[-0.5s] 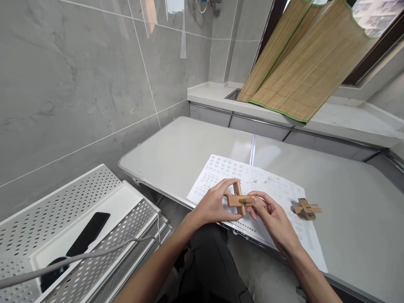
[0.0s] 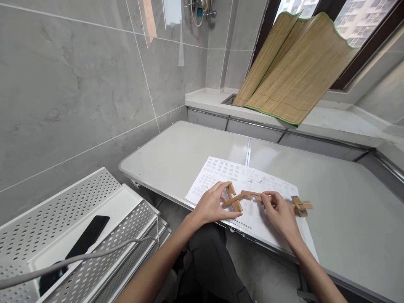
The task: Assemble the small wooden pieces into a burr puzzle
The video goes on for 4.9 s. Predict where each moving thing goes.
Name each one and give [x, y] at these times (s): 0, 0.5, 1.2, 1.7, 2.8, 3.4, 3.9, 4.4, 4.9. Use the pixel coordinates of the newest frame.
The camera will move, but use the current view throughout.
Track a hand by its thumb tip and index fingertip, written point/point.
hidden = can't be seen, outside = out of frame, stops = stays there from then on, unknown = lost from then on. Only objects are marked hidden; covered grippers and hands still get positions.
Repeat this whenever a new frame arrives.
flat slotted wooden puzzle pieces: [235, 199] [246, 202] [261, 211] [249, 198] [243, 179] [217, 163] stops
chunky wooden burr puzzle: [300, 206] [300, 206] [300, 206] [300, 206] [300, 206] [300, 206] [297, 201] [251, 193] [248, 198]
left hand: [242, 217]/[235, 184] [250, 221]/[249, 186] [255, 229]/[257, 208] [244, 206]/[235, 197] [243, 187]/[242, 176] [221, 172]/[220, 161] [242, 195]/[245, 193] [255, 201]/[249, 187] [258, 209]/[252, 195]
right hand: [262, 194]/[262, 196] [255, 204]/[250, 199] [269, 203]/[266, 214] [282, 193]/[278, 193] [277, 212]/[272, 204] [284, 213]/[278, 209] [294, 202]/[304, 206] [260, 200]/[260, 198] [251, 204]/[249, 205]

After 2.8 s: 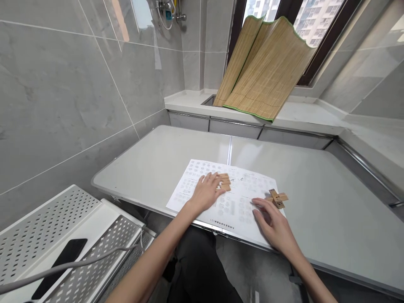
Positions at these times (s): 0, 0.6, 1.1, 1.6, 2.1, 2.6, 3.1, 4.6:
flat slotted wooden puzzle pieces: [223, 182] [197, 169] stops
chunky wooden burr puzzle: [277, 199] [277, 199] [275, 198] [231, 197] [228, 202] [228, 203] [226, 203] [214, 193]
left hand: [225, 190]/[224, 178] [202, 178]/[201, 166] [223, 199]/[226, 197] [234, 204]/[229, 190] [237, 212]/[232, 198] [236, 212]/[224, 204] [236, 215]/[227, 197] [215, 191]/[215, 193]
right hand: [257, 211]/[252, 204] [263, 212]/[258, 208] [272, 199]/[282, 201] [238, 202]/[240, 199] [231, 208]/[230, 208] [234, 207]/[234, 200] [234, 207]/[231, 202] [240, 202]/[240, 198]

